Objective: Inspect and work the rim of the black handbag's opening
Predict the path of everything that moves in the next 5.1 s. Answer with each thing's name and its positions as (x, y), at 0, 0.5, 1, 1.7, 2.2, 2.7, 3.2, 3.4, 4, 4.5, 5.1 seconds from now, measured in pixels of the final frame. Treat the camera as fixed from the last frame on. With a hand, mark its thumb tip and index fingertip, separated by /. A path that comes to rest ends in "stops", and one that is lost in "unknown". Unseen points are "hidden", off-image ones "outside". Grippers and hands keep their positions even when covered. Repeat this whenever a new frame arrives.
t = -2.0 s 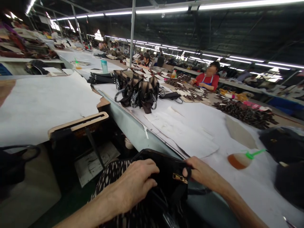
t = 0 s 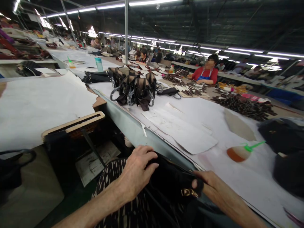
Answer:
black handbag with gold hardware: (170, 189) (170, 191) (167, 187) (169, 175) (156, 163) (155, 176) (157, 174) (157, 174) stops
left hand: (155, 163)/(160, 159) (155, 165)/(156, 167) (154, 164)/(156, 169) (146, 160)/(147, 137) (137, 155)/(141, 138) (132, 155)/(140, 143) (140, 152)/(143, 148) (141, 150)/(142, 148) (142, 145)/(141, 146) (142, 143)/(140, 144) (141, 145)/(152, 143)
right hand: (189, 180)/(193, 191) (191, 184)/(190, 185) (181, 176)/(179, 160) (184, 156)/(184, 162) (179, 144)/(179, 151) (172, 165)/(174, 163) (175, 161)/(176, 165) (175, 161)/(176, 163) (175, 162)/(176, 164) (175, 162)/(178, 170) (175, 159)/(174, 159)

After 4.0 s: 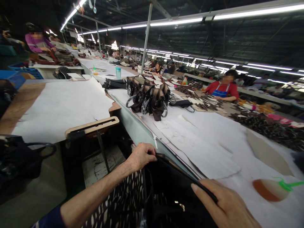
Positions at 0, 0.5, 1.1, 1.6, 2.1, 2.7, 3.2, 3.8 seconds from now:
black handbag with gold hardware: (173, 196) (174, 197) (176, 196) (171, 190) (168, 200) (164, 199) (160, 197) (163, 198)
left hand: (156, 159)/(155, 160) (157, 157)/(154, 158) (157, 159)/(168, 159) (156, 161)/(164, 160) (157, 168)/(165, 167) (156, 167)/(162, 165) stops
right hand: (196, 187)/(195, 189) (196, 188)/(199, 198) (195, 183)/(193, 183) (198, 177)/(193, 177) (201, 191)/(198, 184) (193, 186)/(188, 182) (189, 192)/(182, 189) (189, 192)/(181, 189)

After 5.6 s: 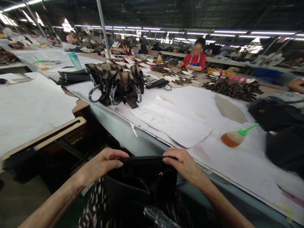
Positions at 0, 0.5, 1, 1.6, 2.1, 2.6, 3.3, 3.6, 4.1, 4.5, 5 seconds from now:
black handbag with gold hardware: (140, 190) (139, 192) (139, 196) (135, 198) (132, 200) (131, 203) (131, 198) (148, 183) (130, 171) (137, 197) (152, 199)
left hand: (124, 164)/(131, 158) (122, 167)/(130, 161) (122, 170)/(131, 163) (120, 173)/(130, 167) (116, 171)/(124, 172) (118, 174)/(126, 173) (107, 148)/(115, 156) (99, 155)/(110, 150) (109, 178)/(117, 151) (100, 202)/(115, 188) (126, 178)/(135, 159)
right hand: (165, 159)/(168, 166) (163, 160)/(164, 166) (153, 161)/(162, 169) (135, 169)/(141, 172) (134, 165)/(143, 172) (125, 168)/(131, 172) (127, 159)/(134, 170) (140, 142)/(145, 148) (143, 138)/(150, 144) (165, 168)/(176, 173) (173, 172)/(187, 179)

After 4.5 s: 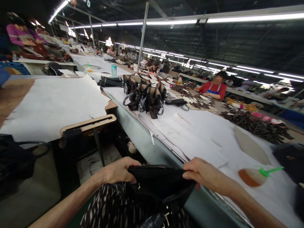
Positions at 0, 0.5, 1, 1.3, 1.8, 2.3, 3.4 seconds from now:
black handbag with gold hardware: (161, 191) (173, 198) (176, 199) (175, 199) (174, 199) (170, 199) (168, 197)
left hand: (134, 184)/(143, 178) (152, 173)/(159, 161) (170, 173)/(167, 178) (174, 175)/(173, 175) (174, 172)/(171, 176) (175, 173)/(175, 176) (174, 174)/(175, 176)
right hand: (186, 175)/(196, 182) (193, 182)/(206, 191) (193, 181)/(206, 190) (193, 179)/(205, 188) (192, 179)/(203, 188) (187, 178)/(194, 182) (183, 172)/(193, 177)

